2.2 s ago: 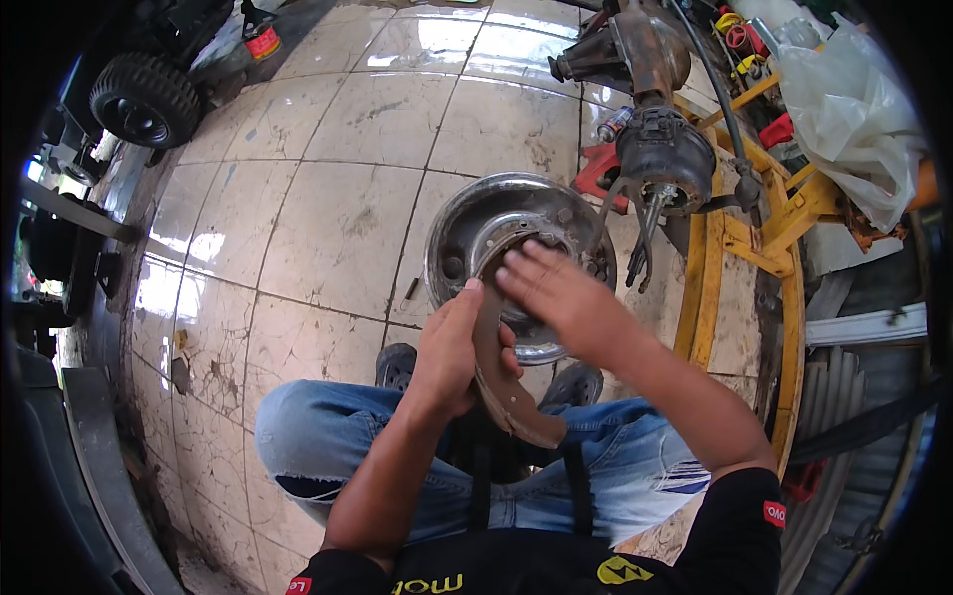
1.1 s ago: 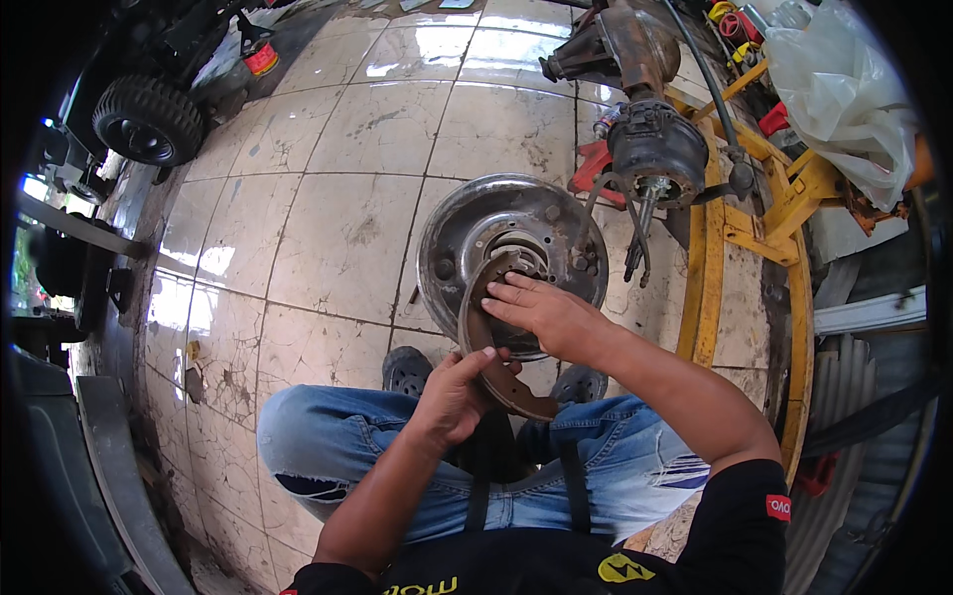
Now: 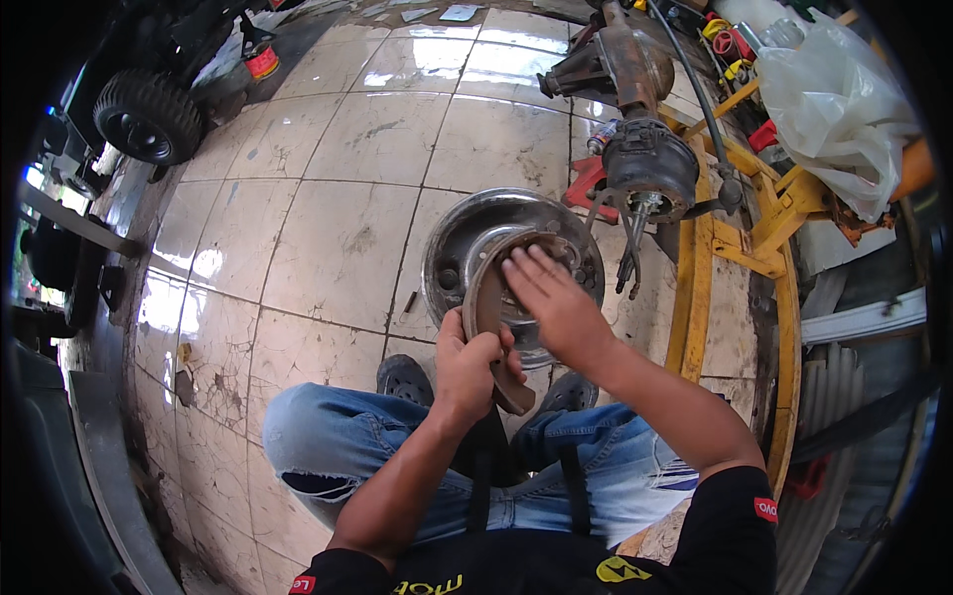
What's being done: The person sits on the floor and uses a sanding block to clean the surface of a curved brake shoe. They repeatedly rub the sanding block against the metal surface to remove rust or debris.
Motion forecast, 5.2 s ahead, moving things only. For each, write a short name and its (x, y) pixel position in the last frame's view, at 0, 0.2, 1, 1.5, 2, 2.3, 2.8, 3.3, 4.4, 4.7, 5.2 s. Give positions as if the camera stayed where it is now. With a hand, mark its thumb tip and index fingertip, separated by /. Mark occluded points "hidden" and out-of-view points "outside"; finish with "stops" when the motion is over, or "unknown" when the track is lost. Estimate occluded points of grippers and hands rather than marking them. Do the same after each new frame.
small dark sanding block: (509, 268) (504, 269) (499, 274) (504, 259) (499, 261) (510, 252) (503, 262) (502, 263) (485, 283) (483, 281) (488, 274)
right hand: (531, 304)/(508, 267) (532, 297)/(506, 262) (528, 301)/(500, 269) (529, 294)/(500, 265) (528, 301)/(496, 268) (533, 290)/(506, 256) (531, 300)/(501, 269) (533, 302)/(496, 272) (522, 318)/(486, 289) (521, 322)/(481, 293) (523, 311)/(485, 283)

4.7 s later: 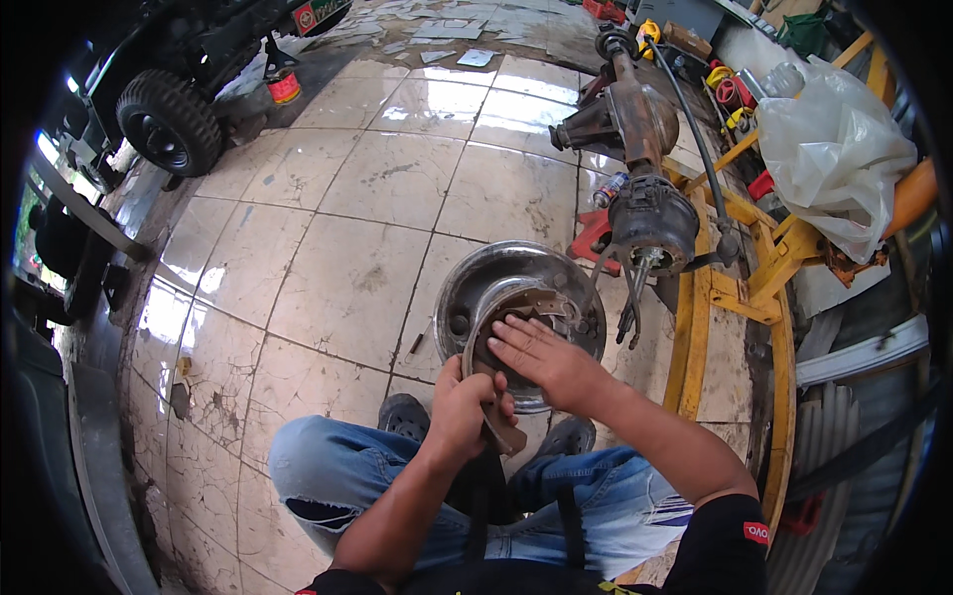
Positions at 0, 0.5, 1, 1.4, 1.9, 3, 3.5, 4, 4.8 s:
right hand: (529, 370)/(494, 341) (532, 359)/(498, 332) (532, 354)/(499, 324) (535, 353)/(506, 322) (537, 356)/(506, 325) (532, 363)/(500, 335) (528, 368)/(494, 343) (532, 367)/(494, 343) (534, 354)/(502, 329)

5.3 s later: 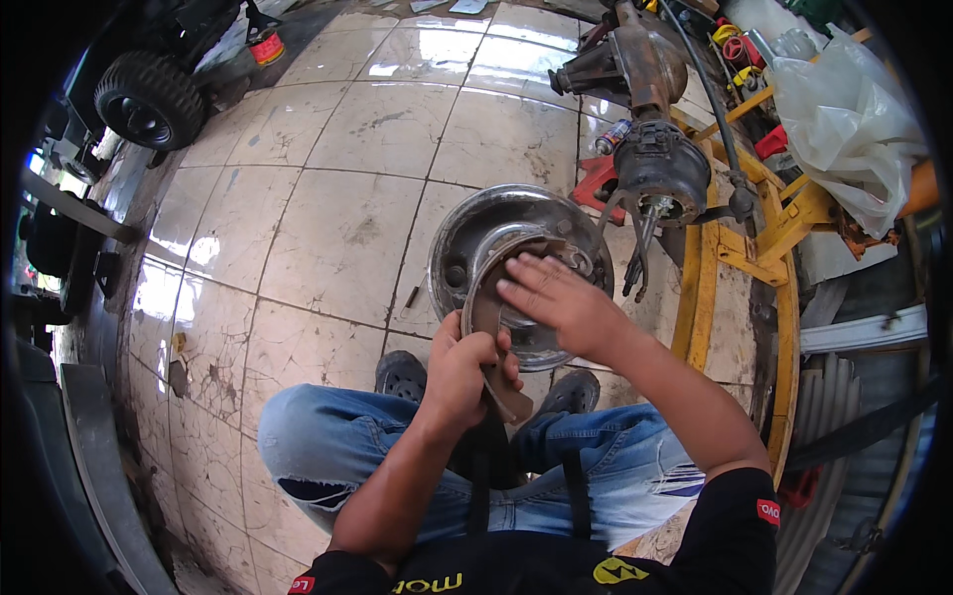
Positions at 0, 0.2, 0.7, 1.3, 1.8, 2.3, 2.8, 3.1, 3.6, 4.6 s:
small dark sanding block: (506, 272) (500, 288) (497, 289) (506, 271) (512, 268) stops
right hand: (546, 308)/(504, 283) (539, 327)/(496, 305) (535, 329)/(493, 305) (537, 313)/(499, 285) (545, 301)/(508, 270) (547, 305)/(509, 276) (544, 312)/(508, 284) (548, 306)/(512, 276) (544, 311)/(505, 287) (551, 301)/(514, 275)

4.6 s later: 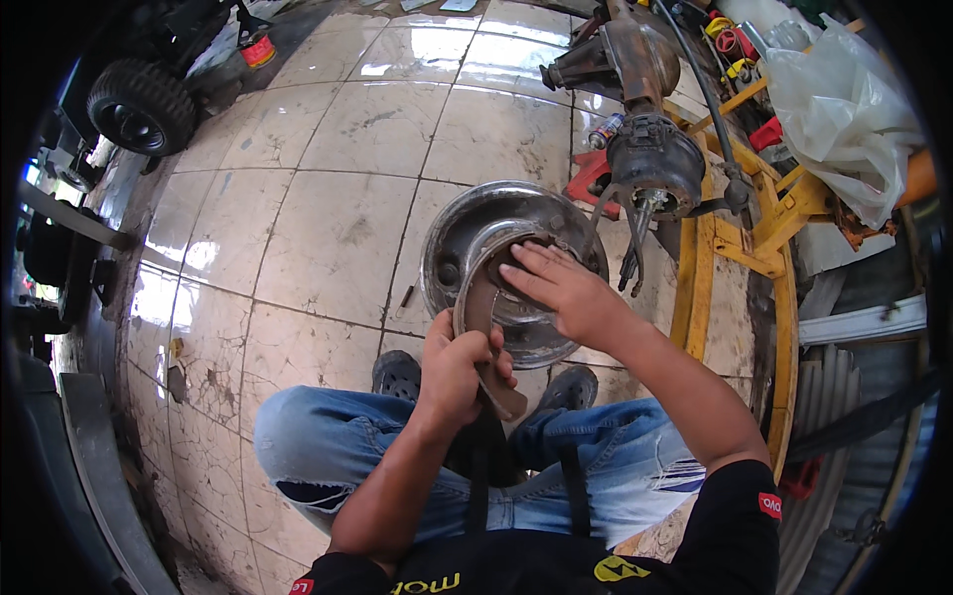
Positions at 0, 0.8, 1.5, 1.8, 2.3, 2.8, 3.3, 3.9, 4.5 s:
small dark sanding block: (505, 263) (495, 276) (505, 262) (495, 282) (492, 282) (490, 284) (487, 283) (493, 269) (550, 227)
right hand: (543, 296)/(504, 270) (528, 314)/(491, 287) (536, 306)/(496, 280) (529, 315)/(489, 290) (527, 315)/(488, 287) (532, 312)/(493, 285) (523, 324)/(479, 300) (525, 314)/(487, 287) (594, 276)/(548, 229)

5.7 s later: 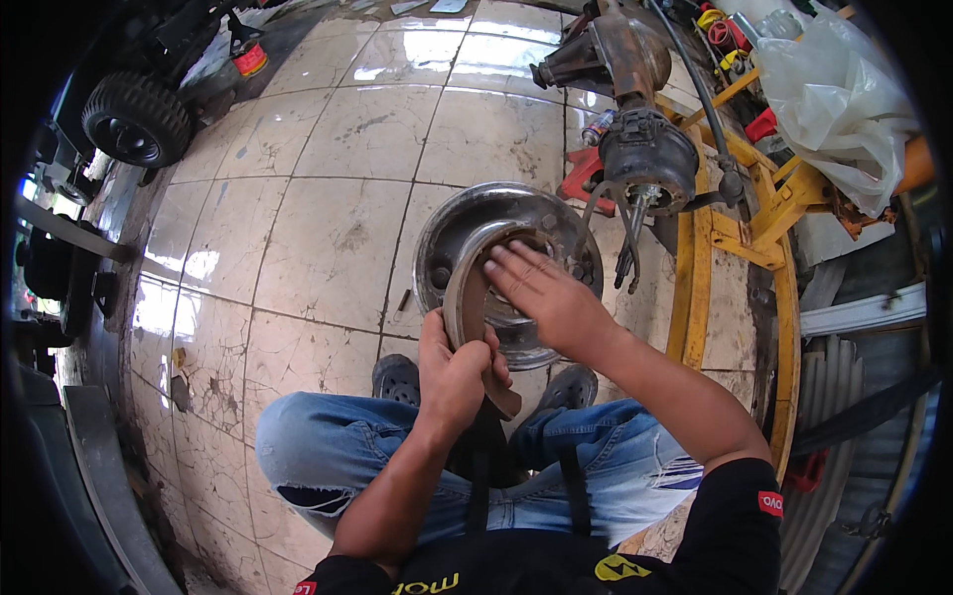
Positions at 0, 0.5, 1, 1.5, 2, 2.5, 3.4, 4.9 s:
small dark sanding block: (493, 260) (491, 265) (492, 268) (494, 263) (492, 265) (491, 270) (483, 288) (486, 285)
right hand: (527, 302)/(491, 265) (519, 308)/(487, 269) (524, 308)/(489, 278) (523, 301)/(491, 269) (521, 305)/(489, 273) (522, 310)/(488, 281) (523, 319)/(484, 293) (526, 314)/(488, 289)

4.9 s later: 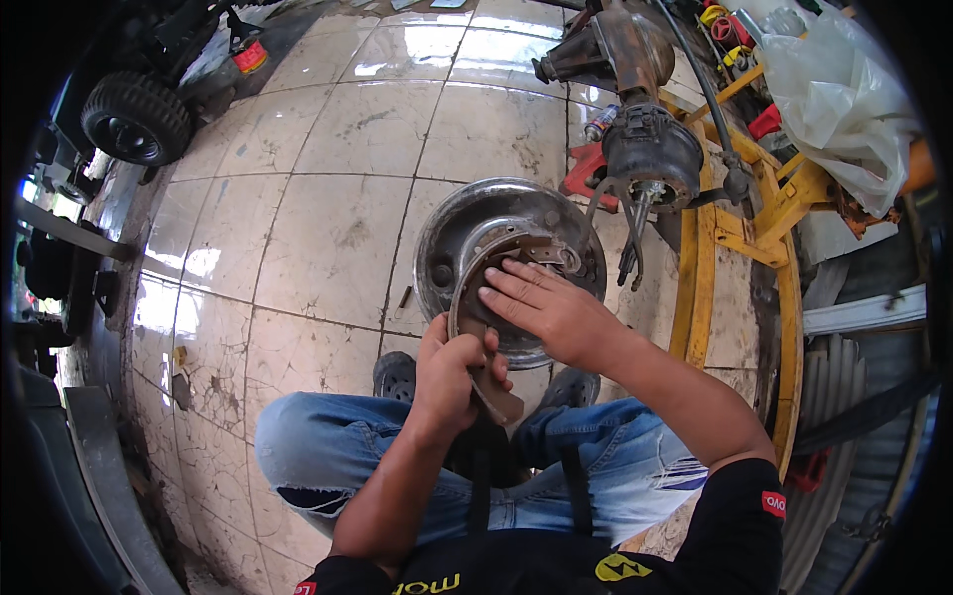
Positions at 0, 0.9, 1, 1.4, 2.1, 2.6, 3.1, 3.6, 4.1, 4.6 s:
curved rusty brake shoe: (468, 309) (476, 297) (479, 297) (491, 306) (478, 306) (485, 309) (493, 311) (484, 309) (489, 310) (464, 304)
small dark sanding block: (487, 283) (548, 225) (554, 218) (550, 248) (544, 225) (548, 233) (551, 251) (549, 248) (546, 244) (541, 224)
left hand: (481, 352)/(480, 324) (487, 356)/(484, 310) (488, 356)/(486, 314) (500, 372)/(495, 324) (489, 367)/(482, 323) (494, 374)/(486, 327) (501, 377)/(498, 329) (494, 373)/(488, 327) (498, 375)/(491, 331) (484, 365)/(476, 327)
right hand: (528, 311)/(489, 286) (547, 255)/(549, 203) (555, 238)/(554, 197) (556, 228)/(554, 201) (547, 246)/(549, 204) (544, 246)/(550, 203) (549, 238)/(555, 203) unknown

